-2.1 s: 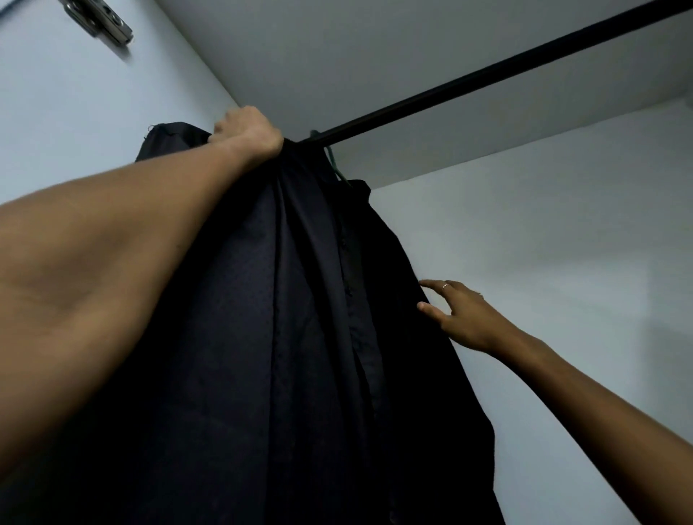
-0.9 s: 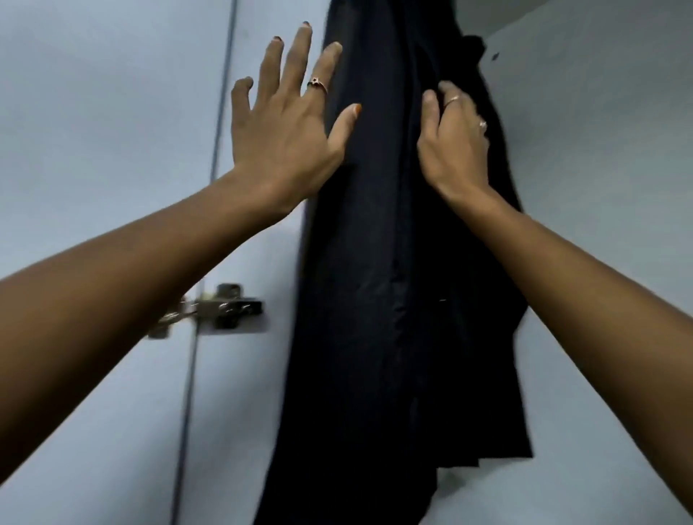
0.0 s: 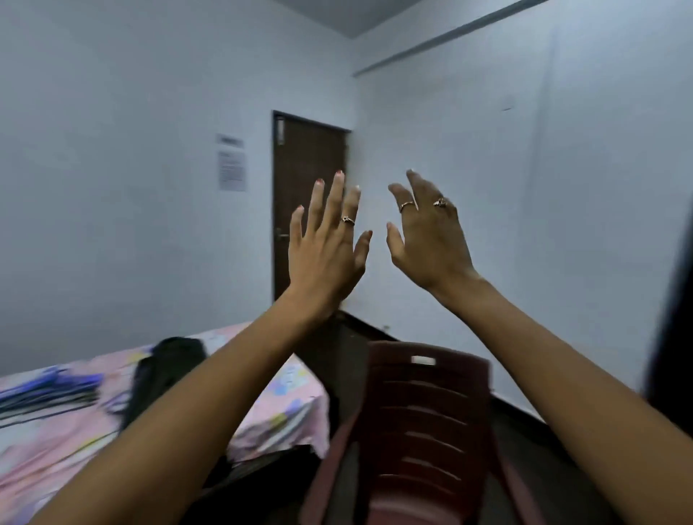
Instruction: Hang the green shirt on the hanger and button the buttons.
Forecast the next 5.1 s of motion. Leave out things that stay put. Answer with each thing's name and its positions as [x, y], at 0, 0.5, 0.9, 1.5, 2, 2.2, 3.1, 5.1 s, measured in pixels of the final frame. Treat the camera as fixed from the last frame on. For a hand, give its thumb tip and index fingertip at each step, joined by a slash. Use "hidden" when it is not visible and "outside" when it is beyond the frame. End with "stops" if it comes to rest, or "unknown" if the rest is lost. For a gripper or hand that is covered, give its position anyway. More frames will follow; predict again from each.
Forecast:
olive green button-up shirt: [162, 373] [162, 373] [162, 373] [162, 373] [162, 373] [162, 373] [163, 411] [45, 482]
left hand: [368, 233]/[355, 187] [82, 303]/[63, 278] [42, 348]/[28, 331] outside [73, 347]/[70, 350] [96, 348]/[94, 352] [140, 456]/[154, 462] outside
right hand: [393, 226]/[396, 188] [166, 293]/[168, 272] [113, 315]/[118, 302] [67, 342]/[79, 336] [130, 344]/[139, 345] [153, 352]/[159, 354] [200, 424]/[210, 411] outside

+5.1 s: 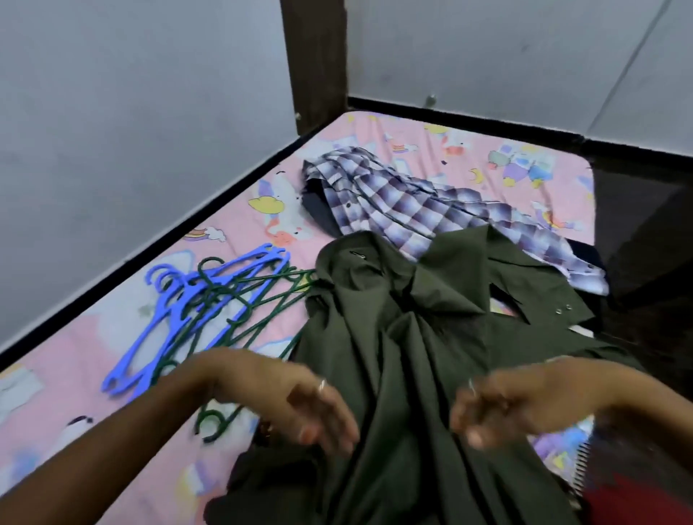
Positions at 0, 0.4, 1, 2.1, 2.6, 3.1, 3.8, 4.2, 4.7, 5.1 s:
olive green button-up shirt: [406, 379] [406, 379] [406, 379] [391, 363] [381, 335] [386, 277] [429, 279] [442, 308] [425, 315] [415, 307]
green plastic hanger: [222, 314] [210, 310] [214, 289] [459, 233] [415, 235] [563, 159] [652, 142] [545, 184] [473, 198] [451, 163]
left hand: [323, 446]/[346, 435] [243, 332]/[215, 336] [198, 286]/[200, 289] [332, 265]/[312, 268] [301, 211]/[308, 212] [407, 130]/[407, 119] [452, 59]/[450, 66] [464, 95]/[450, 107] [432, 151]/[413, 143] [404, 130]/[389, 141]
right hand: [478, 430]/[468, 423] [364, 291]/[361, 299] [374, 280]/[373, 280] [493, 232]/[496, 216] [450, 223]/[451, 217] [635, 150]/[633, 127] outside [620, 185]/[623, 156] [532, 206]/[530, 190] [565, 136]/[560, 114]

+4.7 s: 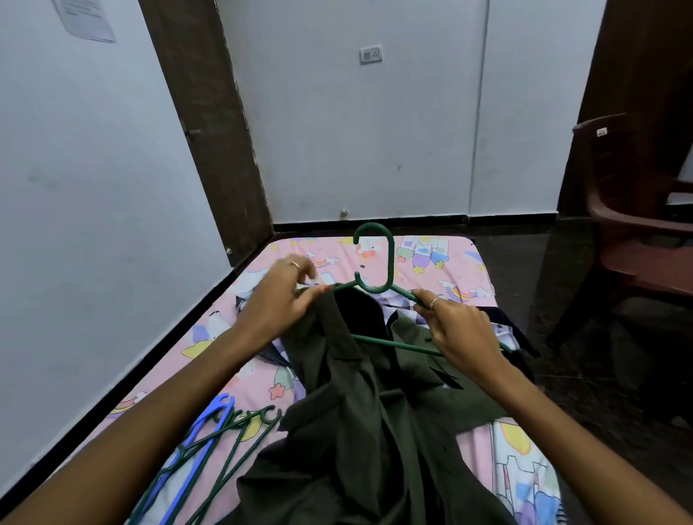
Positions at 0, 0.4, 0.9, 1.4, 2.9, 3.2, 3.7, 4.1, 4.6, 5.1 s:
olive green button-up shirt: [368, 428] [357, 421] [351, 390] [332, 180] [266, 217] [256, 224] [300, 233] [341, 248] [305, 237] [376, 239]
green plastic hanger: [376, 308] [351, 282] [354, 200] outside outside [331, 10] outside [375, 31] [368, 16] [404, 13]
left hand: [328, 284]/[313, 280] [304, 271]/[296, 281] [303, 205]/[299, 217] outside outside outside outside outside outside outside/[257, 9]
right hand: [416, 307]/[413, 293] [412, 258]/[405, 243] [359, 324]/[362, 321] outside outside outside outside/[474, 13] outside [445, 80]/[453, 61] [517, 12]/[527, 24]

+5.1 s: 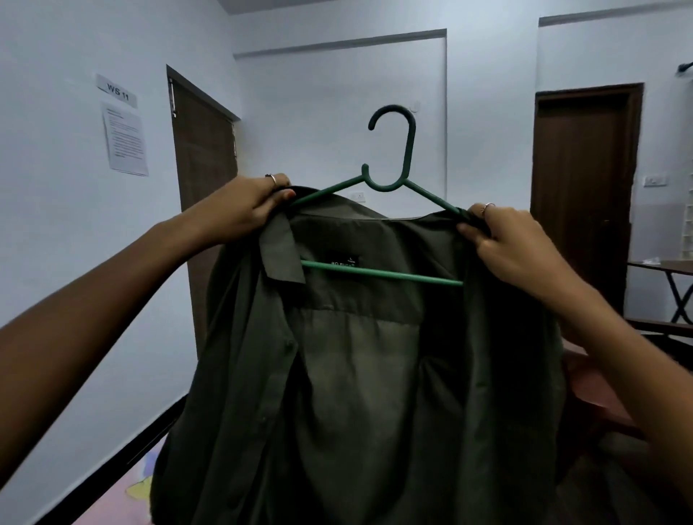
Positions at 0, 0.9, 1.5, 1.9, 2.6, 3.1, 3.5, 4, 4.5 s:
olive green button-up shirt: [363, 379] [385, 325] [371, 146] [352, 413] outside outside outside outside outside
green plastic hanger: [384, 217] [422, 136] outside [364, 185] outside outside outside outside outside
left hand: [291, 194]/[285, 203] [295, 146]/[284, 123] outside [208, 191]/[195, 201] [310, 520]/[300, 512] outside outside outside/[419, 501] outside/[394, 523]
right hand: [457, 223]/[464, 232] [510, 154]/[512, 137] outside [473, 194]/[468, 189] outside/[443, 522] outside outside outside [491, 487]/[508, 499]

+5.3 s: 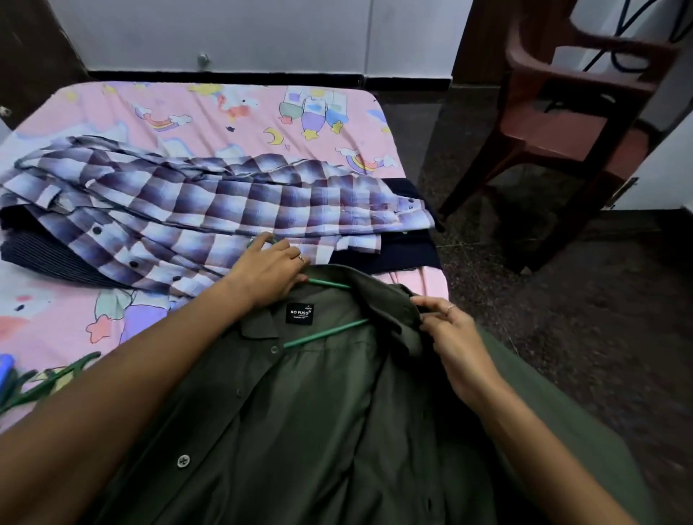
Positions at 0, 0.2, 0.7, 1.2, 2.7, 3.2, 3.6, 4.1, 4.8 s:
olive green button-up shirt: [325, 417] [323, 420] [325, 421] [326, 430] [283, 440] [278, 443] [278, 440] [274, 443] [281, 444]
left hand: [307, 272]/[306, 257] [345, 283]/[354, 248] [307, 280]/[308, 270] [285, 355]/[280, 355] [275, 332]/[278, 325] [273, 333]/[275, 326] [271, 327]/[279, 326] [275, 331]/[274, 329] [282, 328]/[283, 325]
right hand: [417, 328]/[404, 301] [404, 305]/[405, 282] [401, 319]/[397, 307] [404, 294]/[399, 300] [282, 338]/[281, 336] [290, 337]/[278, 339] [280, 337]/[278, 337] [278, 341]/[279, 344] [283, 336]/[281, 332]

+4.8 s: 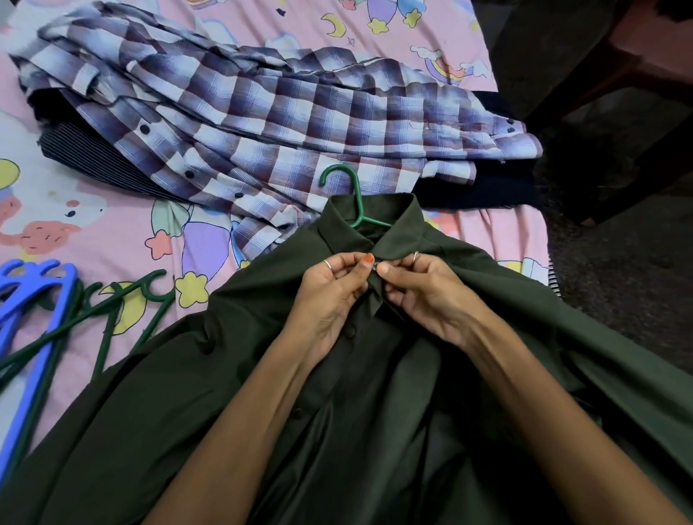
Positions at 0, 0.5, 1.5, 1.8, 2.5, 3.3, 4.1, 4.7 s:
olive green button-up shirt: [374, 384] [377, 409] [390, 490] [394, 498] [392, 493] [392, 477] [391, 482] [390, 492]
left hand: [370, 262]/[373, 259] [368, 280]/[365, 270] [383, 346]/[379, 355] [386, 351]/[382, 335] [368, 364]/[380, 349] [375, 350]/[378, 355] [372, 339]/[382, 355] [374, 351]/[386, 353]
right hand: [378, 272]/[373, 267] [418, 321]/[419, 316] [398, 344]/[422, 355] [403, 354]/[411, 355] [391, 363]/[393, 361] [393, 352]/[386, 346] [384, 354]/[391, 363] [387, 340]/[399, 347]

